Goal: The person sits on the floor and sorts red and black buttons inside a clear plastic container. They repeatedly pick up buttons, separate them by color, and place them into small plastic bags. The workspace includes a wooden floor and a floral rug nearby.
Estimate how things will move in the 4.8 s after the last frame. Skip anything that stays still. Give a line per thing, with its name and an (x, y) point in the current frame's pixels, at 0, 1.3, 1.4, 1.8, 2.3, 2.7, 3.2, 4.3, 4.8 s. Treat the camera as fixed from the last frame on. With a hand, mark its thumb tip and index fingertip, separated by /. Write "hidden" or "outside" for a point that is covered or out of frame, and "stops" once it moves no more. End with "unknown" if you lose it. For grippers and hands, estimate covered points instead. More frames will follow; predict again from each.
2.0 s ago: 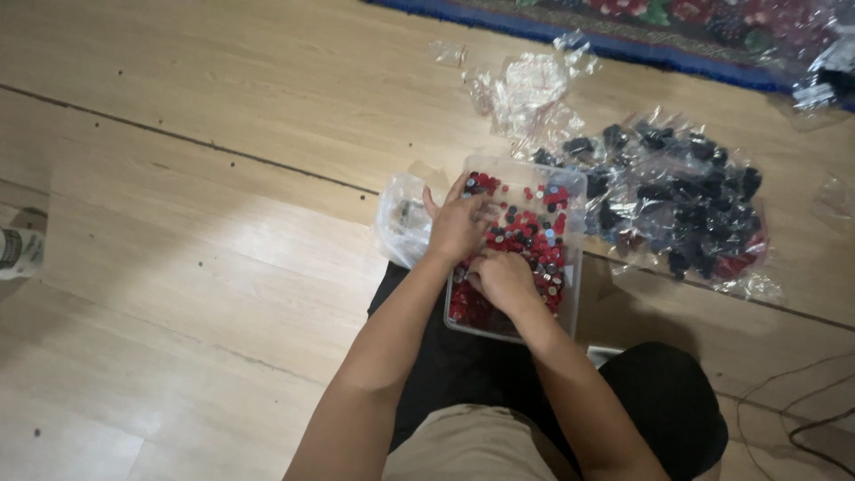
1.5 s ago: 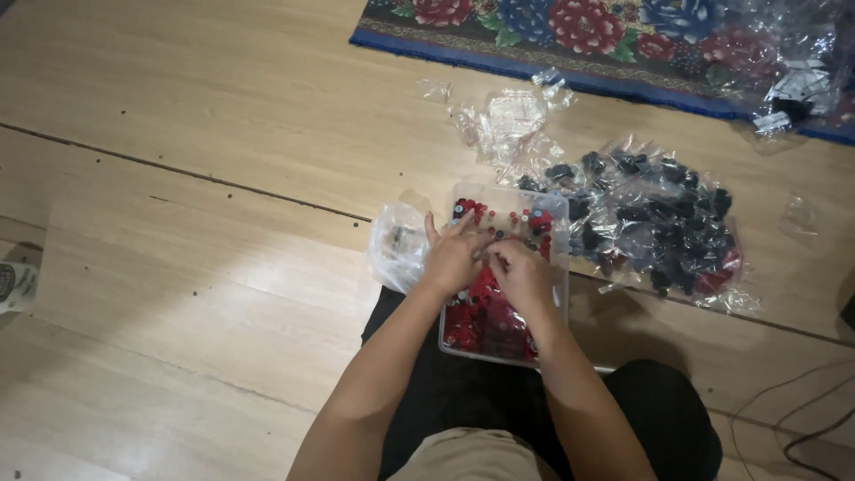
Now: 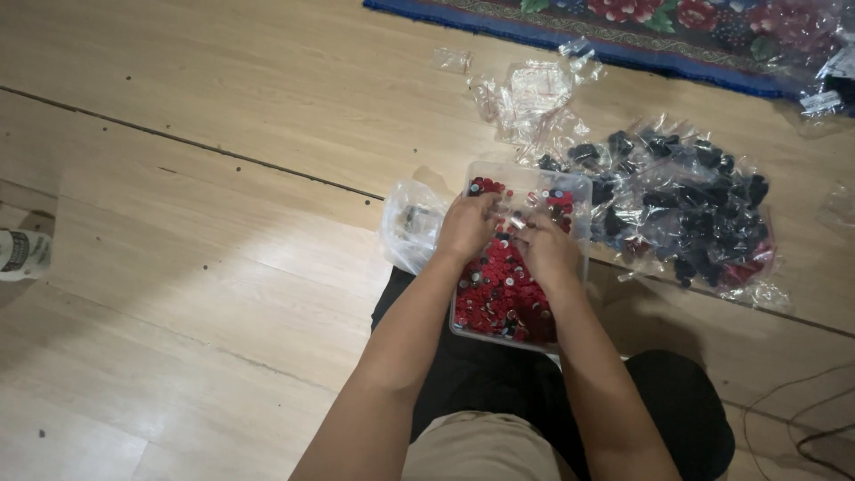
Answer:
left hand: (495, 221)/(501, 200) (492, 227)/(498, 204) (498, 226)/(504, 203) (503, 234)/(505, 209) (501, 233)/(504, 212) (511, 241)/(506, 216) (507, 235)/(502, 214) stops
right hand: (513, 243)/(510, 237) (507, 221)/(506, 218) (504, 219)/(503, 216) (513, 218)/(515, 218) (511, 222)/(511, 222) (526, 213)/(525, 214) (516, 216)/(517, 215) stops

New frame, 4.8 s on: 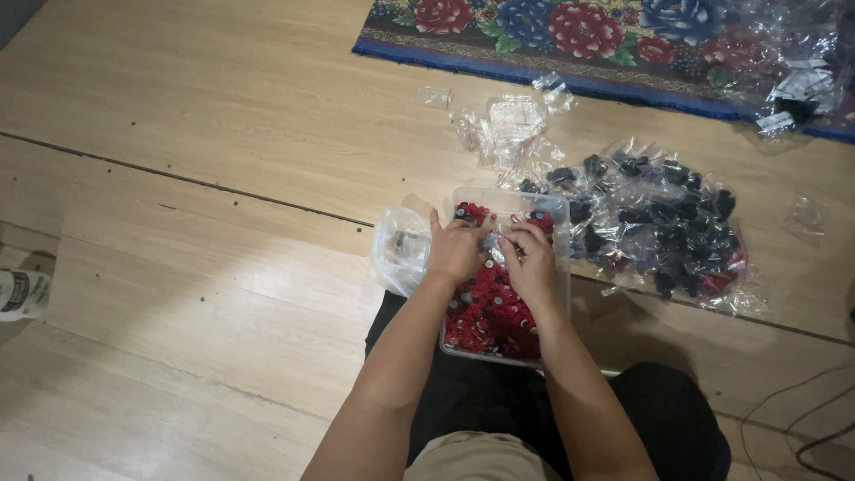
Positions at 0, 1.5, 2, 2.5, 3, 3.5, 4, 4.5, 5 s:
left hand: (488, 258)/(487, 236) (489, 256)/(487, 236) (494, 256)/(489, 236) (494, 242)/(492, 234) (482, 249)/(488, 236) (495, 245)/(493, 238) stops
right hand: (503, 241)/(503, 241) (502, 240)/(502, 241) (503, 240)/(503, 243) (510, 249)/(507, 240) (501, 277)/(491, 270) (502, 298)/(496, 285) (479, 310)/(470, 304) (488, 322)/(484, 321) (473, 322)/(462, 325)

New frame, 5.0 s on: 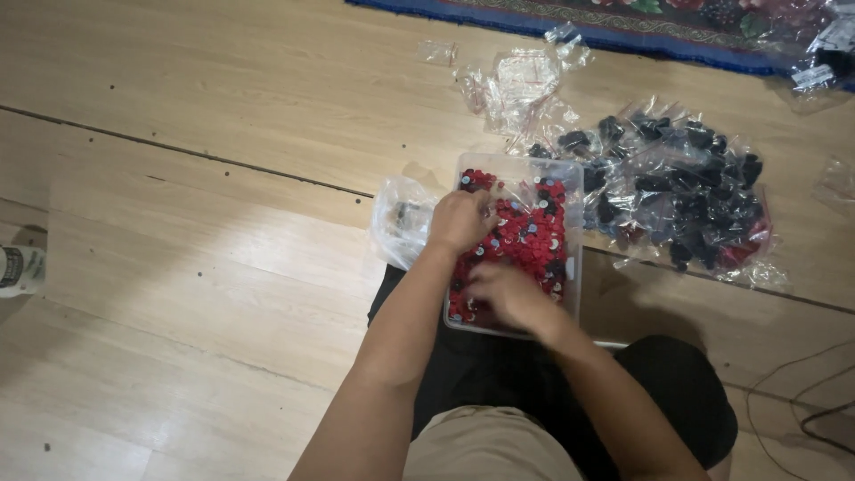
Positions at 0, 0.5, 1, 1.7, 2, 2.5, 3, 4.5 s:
right hand: (477, 295)/(465, 299) (520, 252)/(514, 249) (495, 251)/(499, 252) (495, 250)/(498, 249) (494, 252)/(497, 250) (497, 253)/(498, 250) (507, 219)/(508, 215) (507, 235)/(502, 230)

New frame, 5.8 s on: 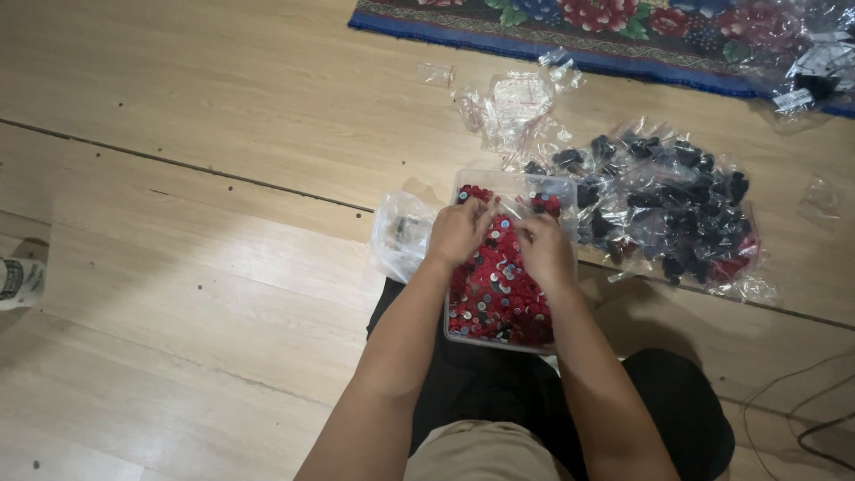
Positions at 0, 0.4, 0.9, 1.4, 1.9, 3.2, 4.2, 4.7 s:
small clear plastic bag: (504, 210) (501, 217) (497, 214) (496, 211) (494, 215) (493, 214) (492, 217) (491, 226)
left hand: (493, 215)/(486, 214) (495, 217)/(482, 218) (494, 216)/(487, 213) (494, 215)/(485, 216) (495, 217)/(483, 218) (495, 220)/(483, 219) (496, 230)/(479, 222) (492, 243)/(482, 228)
right hand: (518, 237)/(511, 230) (484, 256)/(488, 233) (486, 265)/(487, 236) (510, 314)/(508, 256) (491, 324)/(483, 328) (531, 240)/(526, 234) (509, 247)/(507, 241) (500, 226)/(497, 220)

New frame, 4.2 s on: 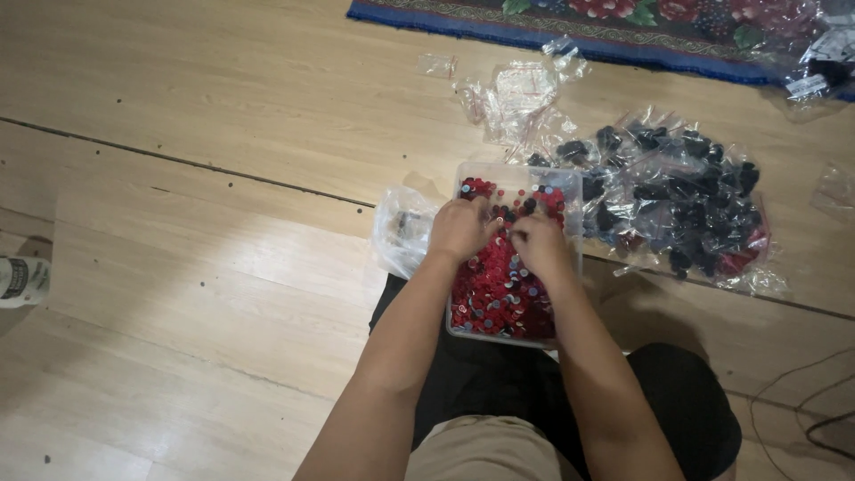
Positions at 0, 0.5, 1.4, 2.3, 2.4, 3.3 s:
left hand: (499, 223)/(482, 215) (496, 237)/(485, 222) (498, 233)/(488, 221) (501, 238)/(500, 220) (502, 240)/(503, 223) (490, 204)/(494, 199)
right hand: (512, 240)/(511, 234) (504, 220)/(500, 214) (516, 268)/(512, 266) (497, 231)/(493, 227) (510, 226)/(507, 224) (531, 253)/(527, 246)

